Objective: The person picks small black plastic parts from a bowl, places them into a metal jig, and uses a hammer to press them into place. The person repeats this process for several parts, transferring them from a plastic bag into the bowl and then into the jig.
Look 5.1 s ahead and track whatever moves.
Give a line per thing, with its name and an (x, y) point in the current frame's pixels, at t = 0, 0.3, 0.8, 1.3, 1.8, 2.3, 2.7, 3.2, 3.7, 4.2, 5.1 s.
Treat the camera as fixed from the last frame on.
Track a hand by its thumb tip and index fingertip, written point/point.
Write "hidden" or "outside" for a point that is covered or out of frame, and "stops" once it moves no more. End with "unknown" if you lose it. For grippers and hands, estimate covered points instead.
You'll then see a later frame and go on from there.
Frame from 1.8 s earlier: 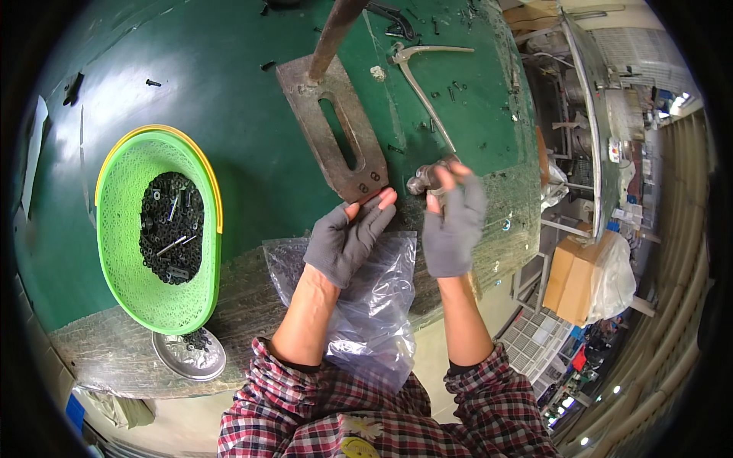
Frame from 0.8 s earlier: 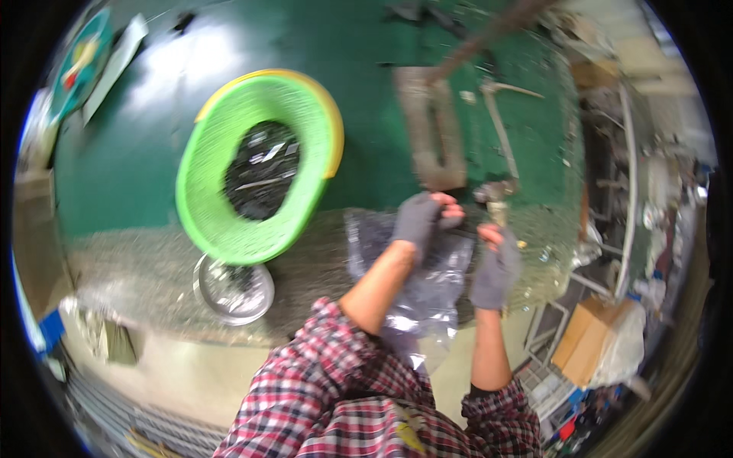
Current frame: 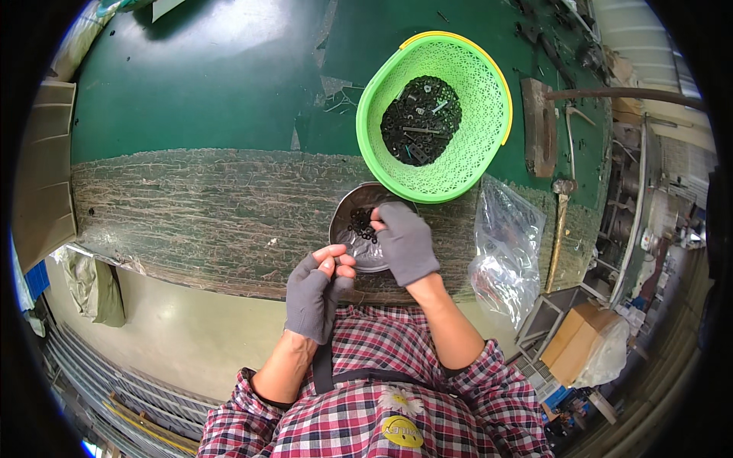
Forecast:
clear plastic bag: (506, 246) (506, 246) (506, 246) (506, 246) (506, 246) (506, 246) (526, 260) (545, 271) (508, 235) (515, 244) (526, 256)
left hand: (329, 259)/(339, 247) (331, 255)/(343, 239) (331, 253)/(343, 236) (336, 254)/(339, 225) (319, 239)/(330, 212) (468, 300)/(487, 285) (512, 258)/(521, 250) (512, 287)/(544, 253) (498, 298)/(528, 267) (506, 290)/(509, 280) (522, 293)/(531, 287)
right hand: (375, 224)/(375, 213) (398, 233)/(387, 222) (411, 252)/(387, 224) (408, 243)/(395, 225) (373, 238)/(367, 224) (522, 293)/(540, 285) (572, 263)/(573, 261) (593, 260)/(596, 257) (483, 202)/(491, 182) (508, 231)/(503, 232) (547, 284)/(540, 281)

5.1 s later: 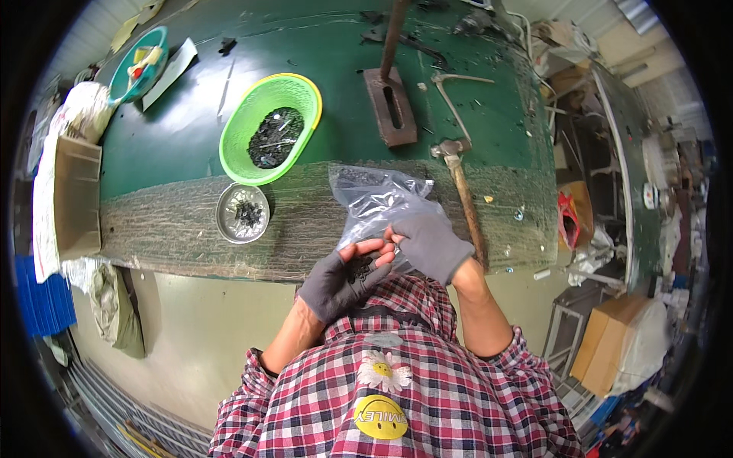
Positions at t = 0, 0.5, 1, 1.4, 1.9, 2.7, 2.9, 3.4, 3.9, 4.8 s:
handful of small black washers: (360, 270) (247, 248) (216, 242) (221, 230) (225, 232) (225, 231) (225, 230) (229, 231) (242, 226) (235, 224)
left hand: (348, 242)/(377, 242) (216, 237)/(246, 215) (195, 230)/(218, 215) (199, 217)/(227, 203) (204, 215)/(237, 206) (201, 217)/(233, 210) (201, 216)/(233, 209) (207, 213)/(238, 207) (235, 226)/(247, 215) (235, 226)/(241, 213)
right hand: (394, 235)/(391, 235) (269, 230)/(258, 226) (239, 214)/(229, 216) (242, 213)/(244, 207) (233, 220)/(232, 213) (245, 212)/(239, 210) (244, 212)/(239, 210) (246, 211)/(243, 209) (274, 259)/(278, 264) (396, 228)/(396, 227)

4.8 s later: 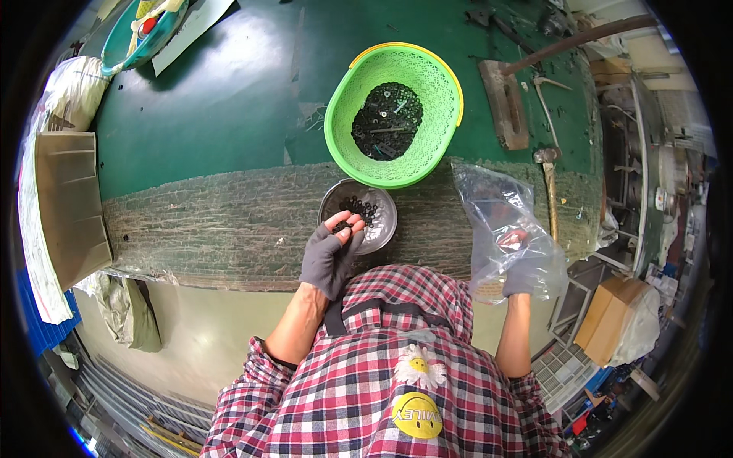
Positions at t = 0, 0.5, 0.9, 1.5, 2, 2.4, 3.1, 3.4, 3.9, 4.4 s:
handful of small black washers: (341, 228) (344, 226) (355, 229) (352, 236) (349, 230) (346, 231) (349, 232) (346, 238) (349, 237) (350, 244)
left hand: (345, 232)/(346, 213) (350, 234)/(348, 211) (356, 240)/(360, 210) (319, 217)/(360, 212) (310, 215)/(354, 207) (324, 217)/(351, 208) (321, 213)/(357, 212) (311, 213)/(362, 208) stops
right hand: (516, 234)/(514, 232) (519, 258)/(516, 256) (383, 248)/(383, 239) (375, 227)/(374, 223) (392, 231)/(387, 228) (397, 217)/(393, 228) (369, 228)/(366, 224) (357, 240)/(354, 226) (364, 226)/(360, 217) (367, 225)/(363, 216)

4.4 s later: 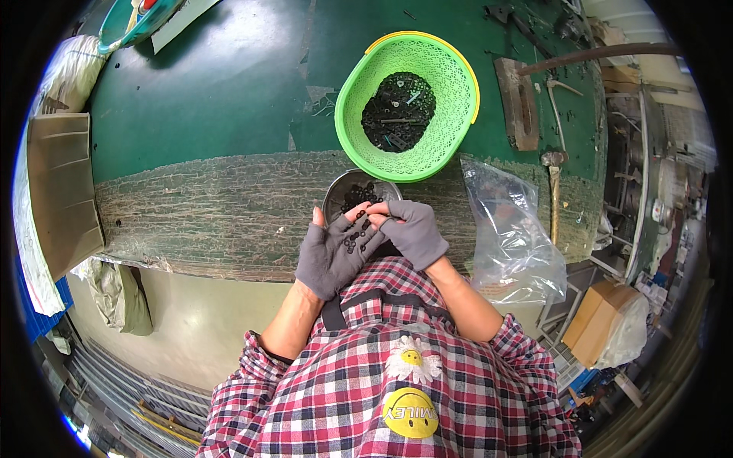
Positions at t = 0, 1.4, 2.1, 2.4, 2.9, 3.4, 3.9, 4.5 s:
left hand: (315, 206)/(368, 204) (313, 205)/(365, 204) (318, 208)/(365, 208) (322, 206)/(367, 206) (308, 204)/(359, 200) (306, 205)/(360, 200) (306, 206)/(361, 201) (346, 221)/(359, 204)
right hand: (373, 219)/(369, 208) (406, 206)/(400, 212) (382, 218)/(379, 214) (391, 211)/(385, 210) (382, 221)/(379, 219) (366, 225)/(364, 214) (371, 213)/(368, 209) (475, 255)/(464, 240)

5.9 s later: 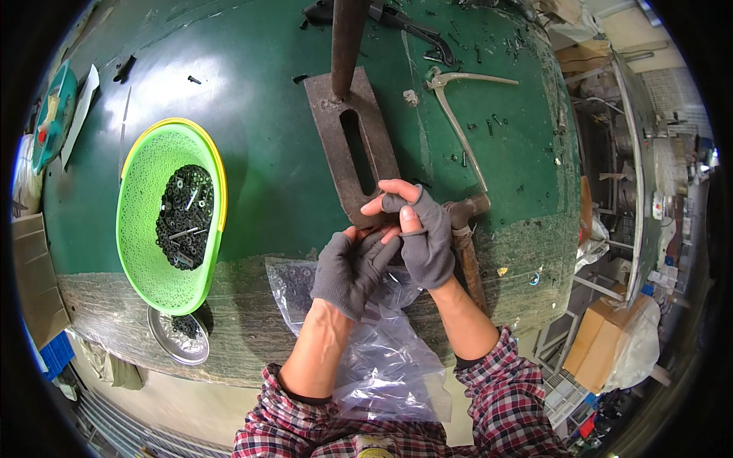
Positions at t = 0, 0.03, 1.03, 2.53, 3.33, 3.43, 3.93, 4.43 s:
ball-peen hammer with wooden handle: (466, 252) (466, 252) (466, 252) (447, 225) (414, 222) (406, 211) (409, 188) (394, 180)
left hand: (348, 228)/(371, 224) (349, 227)/(373, 224) (360, 217)/(361, 205) (378, 225)/(380, 212) (335, 158)/(331, 152) (327, 161)/(324, 154) (335, 168)/(330, 162) (339, 168)/(332, 165)
right hand: (407, 206)/(384, 189) (411, 204)/(388, 188) (397, 229)/(404, 221) (454, 213)/(464, 200) (409, 232)/(410, 220) (398, 221)/(403, 210) (393, 194)/(402, 188) (381, 190)/(399, 187)

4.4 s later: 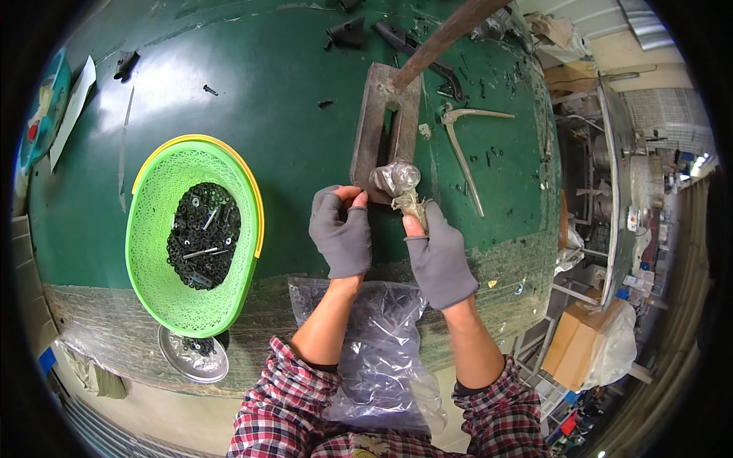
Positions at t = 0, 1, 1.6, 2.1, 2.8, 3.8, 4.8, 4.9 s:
ball-peen hammer with wooden handle: (411, 208) (428, 232) (412, 225) (401, 217) (442, 223) (467, 265) stops
left hand: (359, 194)/(353, 191) (362, 195)/(359, 186) (352, 207)/(352, 186) (349, 209)/(353, 193) (368, 218)/(376, 199) (340, 180)/(367, 192) stops
right hand: (405, 220)/(418, 216) (418, 243)/(421, 236) (403, 235)/(415, 227) (395, 228)/(412, 218) (433, 234)/(439, 229) (381, 196)/(376, 179) (375, 216)/(376, 219) (394, 215)/(391, 210)

